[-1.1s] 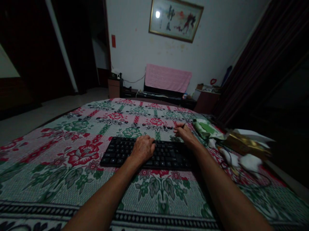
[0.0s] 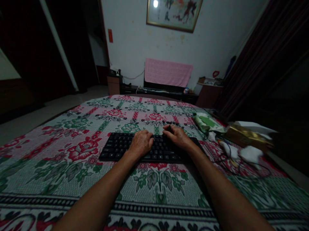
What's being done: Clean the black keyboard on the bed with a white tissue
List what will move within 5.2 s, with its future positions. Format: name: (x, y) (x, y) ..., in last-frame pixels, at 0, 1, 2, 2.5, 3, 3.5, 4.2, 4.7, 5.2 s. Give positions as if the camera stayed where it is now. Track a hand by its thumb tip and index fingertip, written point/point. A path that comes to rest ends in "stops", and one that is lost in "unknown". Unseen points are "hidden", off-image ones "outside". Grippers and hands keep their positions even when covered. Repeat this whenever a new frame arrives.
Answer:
black-handled wire keycap puller: (168, 128) (168, 128) (169, 126) (162, 131) (172, 124) (163, 118) (169, 123) (173, 124) (164, 129)
black keycap: hidden hidden hidden (157, 134) hidden hidden (160, 122) stops
right hand: (164, 132)/(163, 129) (163, 130)/(164, 131) (163, 128)/(163, 128) (155, 137)/(157, 139) (166, 128)/(167, 128) (162, 122)/(163, 120) (172, 115)/(170, 117) (168, 123)/(167, 125) (160, 132)/(160, 131)

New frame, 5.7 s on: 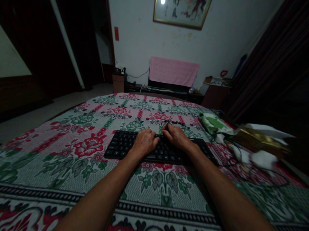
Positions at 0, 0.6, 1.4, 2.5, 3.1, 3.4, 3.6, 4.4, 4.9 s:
black-handled wire keycap puller: (167, 125) (167, 125) (169, 125) (163, 133) (162, 131) (165, 128) (171, 123) (162, 118) (177, 123)
black keycap: hidden hidden hidden (156, 134) hidden hidden hidden hidden (164, 121)
right hand: (163, 131)/(162, 131) (164, 128)/(163, 129) (165, 126)/(165, 130) (158, 135)/(159, 137) (157, 136)/(158, 139) (162, 131)/(162, 134) (168, 125)/(167, 126) (163, 121)/(164, 120) (181, 122)/(177, 124)

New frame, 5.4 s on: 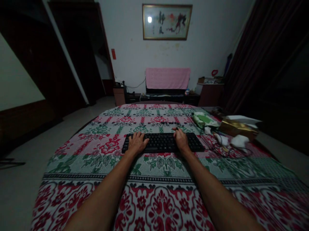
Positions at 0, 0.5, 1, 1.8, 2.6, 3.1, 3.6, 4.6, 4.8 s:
black-handled wire keycap puller: (175, 130) (175, 130) (172, 132) (167, 128) (160, 127) (160, 125) (161, 126) (158, 129) (156, 130)
left hand: (148, 139)/(145, 134) (147, 139)/(145, 133) (153, 136)/(149, 133) (154, 138)/(150, 134) (154, 138)/(150, 134) (154, 138)/(150, 134) (154, 138)/(151, 132) (151, 137)/(151, 135) (150, 136)/(151, 132)
right hand: (178, 131)/(172, 132) (174, 131)/(172, 128) (171, 134)/(169, 131) (163, 130)/(164, 128) (158, 131)/(157, 129) (157, 129)/(157, 129) (158, 128)/(158, 127) (155, 131)/(154, 132) (152, 133)/(152, 134)

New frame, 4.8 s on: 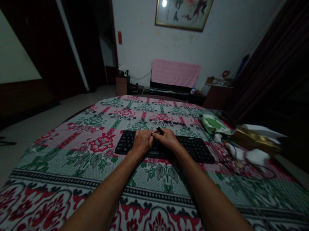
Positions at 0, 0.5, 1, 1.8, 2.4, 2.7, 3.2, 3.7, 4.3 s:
black-handled wire keycap puller: (159, 131) (160, 130) (167, 119) (161, 119) (172, 114) (168, 117) (165, 125) (162, 126) (160, 128)
black keycap: (153, 133) hidden hidden hidden (162, 121) (162, 121) (162, 121) hidden hidden
right hand: (153, 134)/(154, 135) (156, 133)/(156, 134) (165, 120)/(166, 120) (162, 121)/(163, 120) (173, 113)/(170, 114) (167, 119)/(163, 121) (161, 128)/(161, 125) (158, 129)/(159, 127) (157, 131)/(156, 129)

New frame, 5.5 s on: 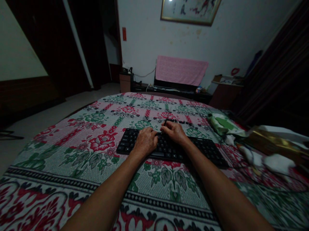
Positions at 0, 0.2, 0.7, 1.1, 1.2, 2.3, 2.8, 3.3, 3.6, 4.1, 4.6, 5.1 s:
black-handled wire keycap puller: (165, 123) (166, 123) (163, 126) (166, 124) (164, 128) (161, 129) (165, 124) (168, 116) (164, 116) (172, 113) (177, 117) (169, 123)
black keycap: hidden hidden hidden hidden (157, 133) hidden hidden hidden hidden (165, 119) (165, 119) hidden
left hand: (157, 136)/(157, 135) (156, 136)/(157, 135) (158, 137)/(157, 134) (157, 136)/(156, 135) (156, 136)/(157, 135) (155, 137)/(155, 136) (154, 134)/(153, 130) (152, 134)/(150, 134) stops
right hand: (162, 128)/(161, 128) (163, 127)/(163, 127) (159, 128)/(159, 128) (164, 128)/(163, 129) (161, 130)/(161, 133) (157, 134)/(160, 136) (162, 128)/(163, 130) (168, 119)/(167, 117) (166, 119)/(166, 117) (170, 113)/(171, 113) (178, 117)/(172, 120) (166, 125)/(165, 123)

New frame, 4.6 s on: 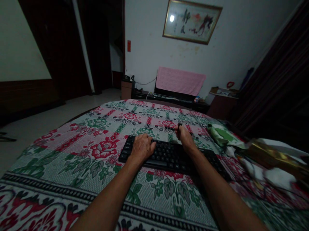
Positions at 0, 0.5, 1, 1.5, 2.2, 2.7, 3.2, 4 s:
black-handled wire keycap puller: (179, 126) (171, 133) (167, 133) (170, 132) (163, 133) (162, 133) (164, 132) (167, 131)
left hand: (155, 142)/(152, 142) (154, 142)/(152, 141) (159, 143)/(158, 142) stops
right hand: (180, 127)/(174, 129) (168, 134)/(167, 132) (164, 135)/(164, 132) (167, 135)/(166, 132) (161, 137)/(160, 135) (161, 137)/(159, 136) (161, 135)/(161, 134) (163, 132)/(163, 131)

